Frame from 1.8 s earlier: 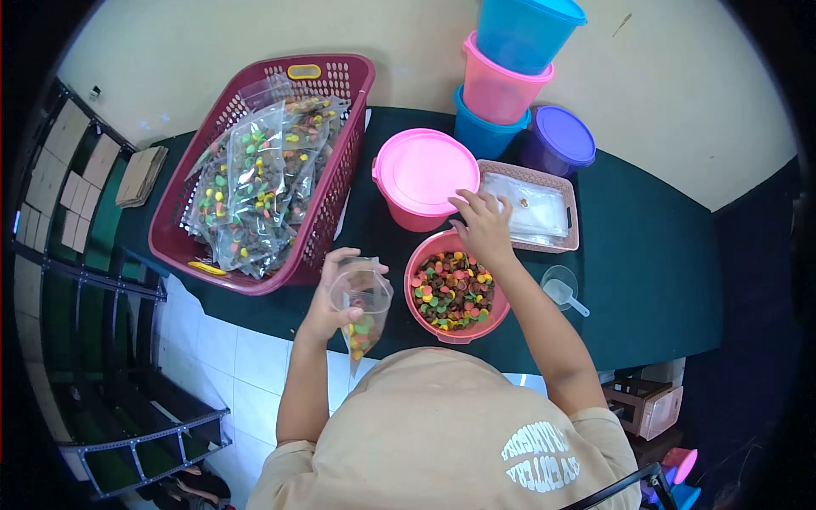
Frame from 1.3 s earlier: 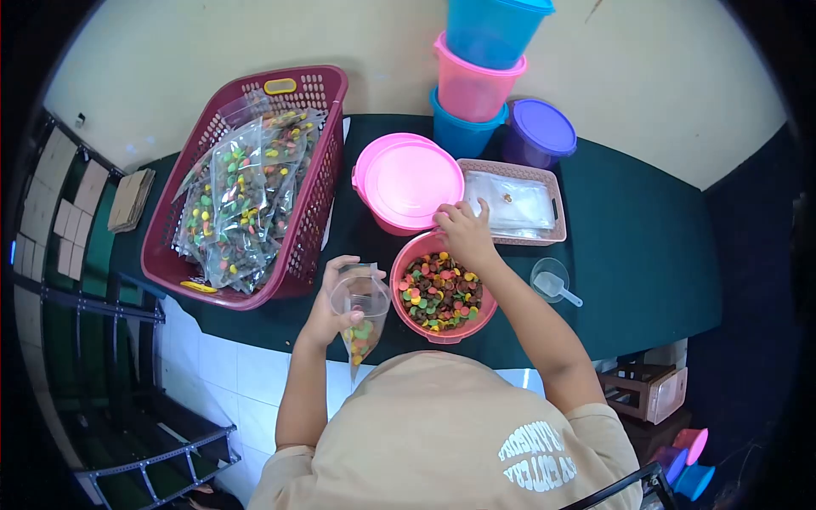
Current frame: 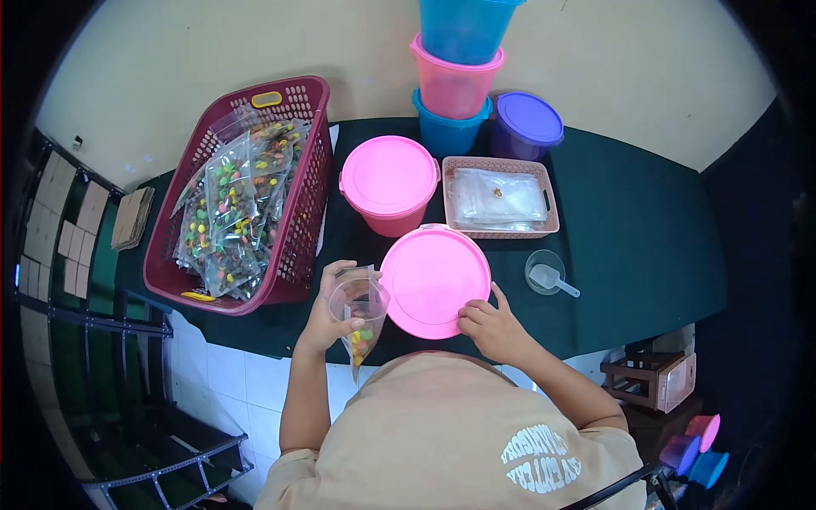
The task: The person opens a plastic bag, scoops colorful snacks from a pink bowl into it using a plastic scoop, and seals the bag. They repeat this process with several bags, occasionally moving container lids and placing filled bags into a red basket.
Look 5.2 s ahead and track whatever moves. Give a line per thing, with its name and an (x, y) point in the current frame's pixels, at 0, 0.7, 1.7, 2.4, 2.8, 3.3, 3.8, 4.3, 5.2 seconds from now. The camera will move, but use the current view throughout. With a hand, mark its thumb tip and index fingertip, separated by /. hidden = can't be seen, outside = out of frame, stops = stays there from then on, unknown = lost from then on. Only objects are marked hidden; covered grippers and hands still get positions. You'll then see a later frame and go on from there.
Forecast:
clear zip bag of colorful snacks: (358, 319) (371, 324) (450, 297) (448, 304) (448, 307) (452, 307) (464, 298) (465, 303) (469, 293)
left hand: (364, 325)/(352, 261) (375, 339)/(367, 261) (408, 291)/(405, 276) (404, 286)/(400, 284) (425, 294)/(417, 289) (444, 303)/(436, 296) (445, 297)/(444, 291) (456, 309)/(454, 298) (486, 322)/(468, 278)
right hand: (469, 332)/(463, 325) (463, 332)/(466, 313) (466, 287)/(476, 252) (485, 283)/(481, 278) (473, 288)/(472, 282) (462, 302)/(458, 289) (451, 302)/(453, 285) (466, 292)/(467, 288) (482, 300)/(485, 287)

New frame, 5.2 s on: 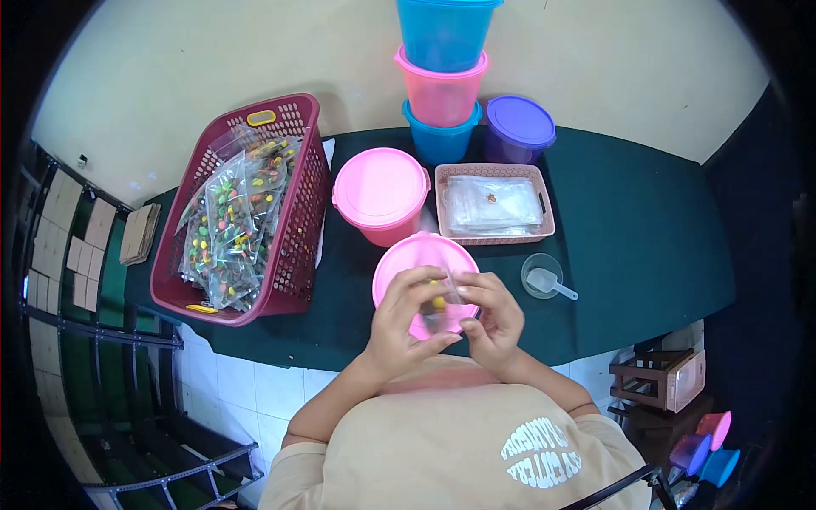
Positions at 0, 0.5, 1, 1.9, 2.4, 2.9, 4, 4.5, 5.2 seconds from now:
clear zip bag of colorful snacks: (439, 302) (458, 322) (446, 320) (499, 199) (239, 167) (238, 206) stops
left hand: (459, 330)/(442, 287) (465, 320)/(463, 311) (459, 326)/(451, 323) (295, 287)/(291, 258) (187, 213)/(191, 197) (196, 261)/(193, 242) (487, 235)/(490, 221) (479, 222)/(491, 187) (491, 196)/(496, 179)
right hand: (459, 309)/(460, 296) (476, 322)/(482, 308) (510, 320)/(517, 309) (487, 230)/(479, 223) (207, 192)/(232, 171) (275, 280)/(270, 257) (502, 236)/(502, 237) (512, 217)/(502, 201) (518, 206)/(512, 194)

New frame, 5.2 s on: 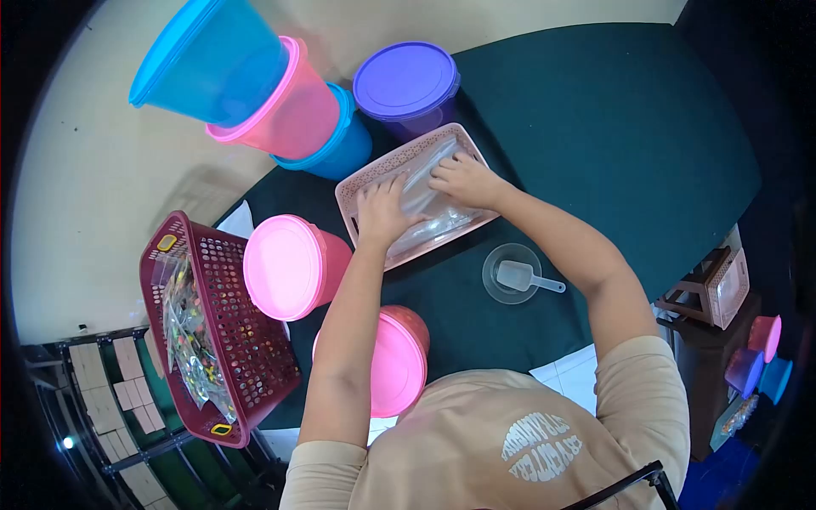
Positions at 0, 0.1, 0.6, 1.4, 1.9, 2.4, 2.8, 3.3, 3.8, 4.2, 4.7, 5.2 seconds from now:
round pink lid: (380, 363) (380, 363) (380, 363) (380, 363) (380, 363) (380, 363) (380, 363) (380, 363) (355, 371) (254, 269) (265, 268) (265, 268)
clear zip bag: hidden hidden hidden (446, 192) (416, 290) (334, 454) (314, 470) (285, 452) (274, 440) (276, 444) (288, 437) (329, 418)
stack of empty clear bags: (421, 185) (422, 178) (424, 172) (426, 178) (410, 202) stops
left hand: (407, 203)/(403, 178) (407, 202)/(405, 178) (396, 194)/(393, 182) (399, 208)/(398, 188) (382, 333)/(386, 291) (317, 447)/(308, 436) (350, 494)/(282, 471) (321, 466)/(268, 473) (307, 444)/(250, 435) (309, 452)/(254, 439) (320, 443)/(264, 427) (331, 417)/(311, 375)
right hand: (449, 195)/(433, 185) (443, 186)/(432, 178) (447, 217)/(439, 202) (453, 214)/(455, 211) (476, 296)/(454, 286) (371, 462)/(370, 453) (317, 469)/(335, 466) (314, 450)/(325, 444) (368, 429)/(368, 427) (271, 325)/(270, 319) (299, 325)/(290, 312) (528, 295)/(544, 283)

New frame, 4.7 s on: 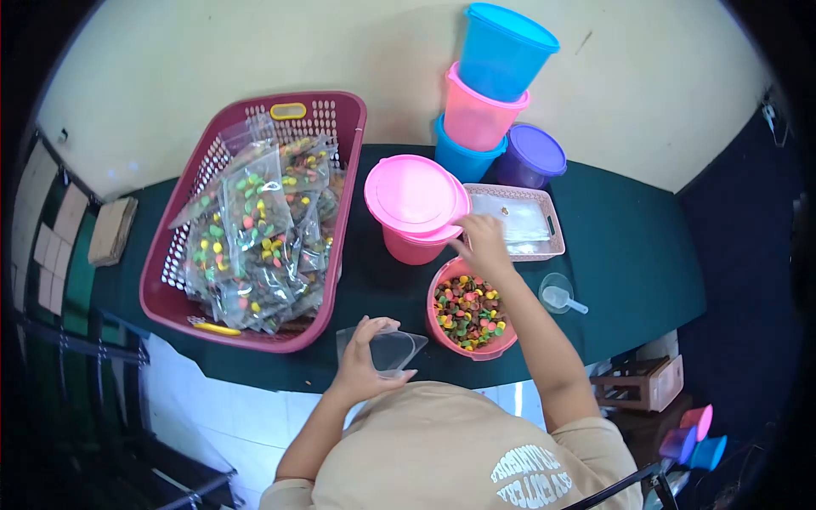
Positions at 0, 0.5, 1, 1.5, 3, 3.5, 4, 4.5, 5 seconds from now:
clear zip bag: (385, 351) (415, 352) (448, 353) (488, 343) (512, 346) (504, 345) (474, 357) (472, 359) (502, 353)
translucent plastic scoop: (561, 298) (558, 298) (556, 298) (566, 280) (516, 306) (513, 315) (517, 305) (526, 306) (535, 326)
pink bowl of colorful snacks: (473, 307) (473, 307) (481, 304) (506, 301) (528, 299) (528, 298) (507, 306) stops
left hand: (408, 374)/(383, 319) (433, 344)/(408, 303) (462, 338)/(428, 304) (512, 336)/(478, 298) (538, 335)/(509, 300) (531, 333)/(497, 296) (495, 346)/(456, 314) (498, 364)/(463, 318) (536, 356)/(531, 307)
right hand: (452, 242)/(457, 226) (565, 309)/(574, 304) (570, 304)/(578, 299) (586, 289)/(590, 285) (538, 310)/(532, 302) (533, 314)/(527, 315) (546, 300)/(542, 302) (560, 293)/(560, 298) (567, 301)/(568, 298)

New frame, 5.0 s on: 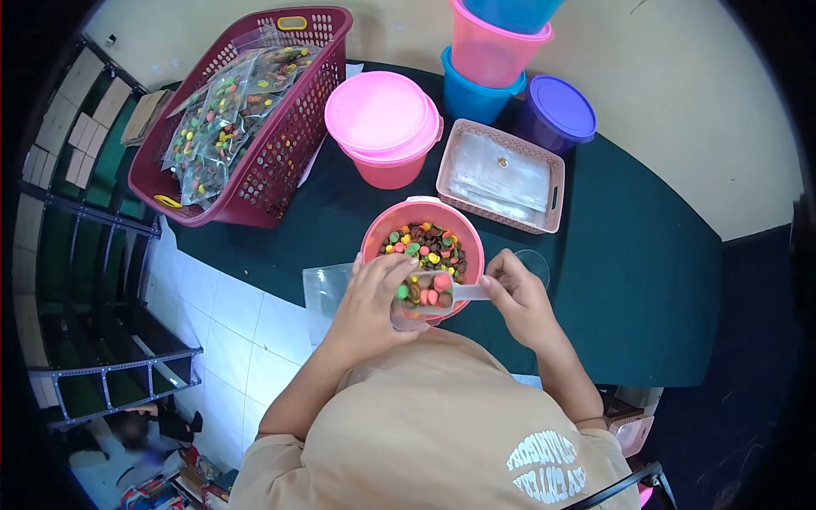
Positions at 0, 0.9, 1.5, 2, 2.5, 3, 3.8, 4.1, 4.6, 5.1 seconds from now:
clear zip bag: (363, 301) (352, 300) (349, 304) (362, 299) (376, 293) (380, 295) (353, 306) (342, 299) (378, 295) (374, 302)
translucent plastic scoop: (436, 292) (438, 254) (433, 238) (430, 262) (428, 287) (422, 286) (445, 273) (457, 272) (472, 270) (438, 288)
pink bowl of colorful snacks: (423, 258) (423, 258) (420, 262) (429, 263) (439, 264) (434, 265) (424, 270) stops
left hand: (422, 330)/(416, 262) (373, 312)/(369, 224) (364, 277)/(346, 241) (371, 272)/(363, 232) (383, 266)/(378, 222) (390, 266)/(381, 223) (372, 281)/(358, 244) (371, 287)/(336, 235) (407, 323)/(390, 254) (419, 329)/(409, 262)
right hand: (482, 278)/(490, 277) (527, 256)/(547, 241) (453, 260)/(456, 255) (457, 292)/(460, 281) (456, 313)/(465, 305) (450, 300)/(462, 290) (492, 270)/(499, 266) (506, 268)/(512, 264) (526, 267)/(533, 267) (497, 269)/(507, 266)

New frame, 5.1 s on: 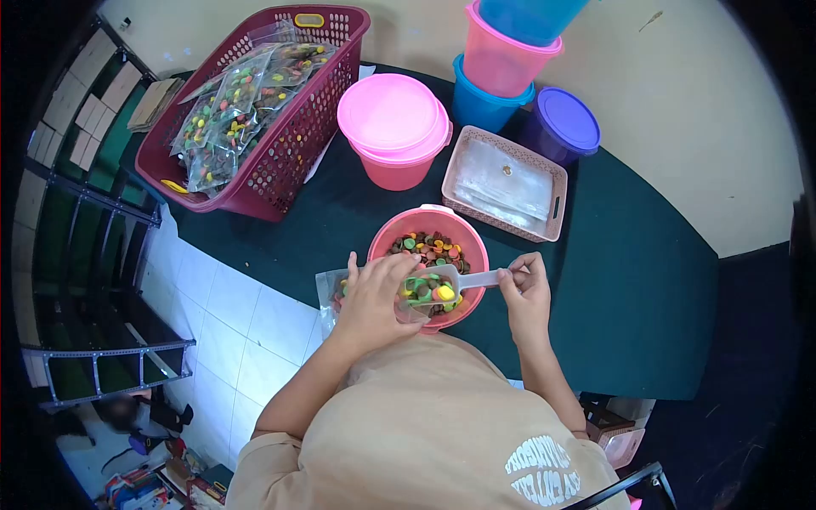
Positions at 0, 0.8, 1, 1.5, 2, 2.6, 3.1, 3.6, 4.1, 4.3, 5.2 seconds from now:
clear zip bag: (379, 297) (371, 304) (326, 291) (324, 278) (289, 266) (343, 272) (358, 276) (373, 278) (381, 278) (380, 277) (376, 283)
translucent plastic scoop: (441, 287) (505, 263) (549, 257) (530, 285) (532, 289) (461, 256) (475, 264) (484, 274) (467, 291) (455, 293) (432, 286)
pink bowl of colorful snacks: (428, 268) (428, 268) (428, 268) (428, 268) (428, 268) (425, 266) (437, 269) (451, 270) (455, 276) stops
left hand: (421, 327)/(415, 259) (359, 329)/(399, 227) (294, 278)/(324, 198) (263, 255)/(283, 184) (281, 283)/(267, 196) (370, 262)/(365, 221) (385, 271)/(389, 226) (398, 278)/(406, 229) (400, 286)/(410, 234) (399, 283)/(409, 233) (394, 295)/(407, 240)
right hand: (500, 271)/(510, 268) (604, 262)/(628, 249) (597, 258)/(603, 258) (553, 298)/(559, 297) (551, 298)/(554, 298) (477, 269)/(480, 259) (488, 279)/(491, 268) (496, 282)/(502, 275) (475, 292)/(487, 288) (470, 294)/(481, 291) (451, 290)/(460, 292)

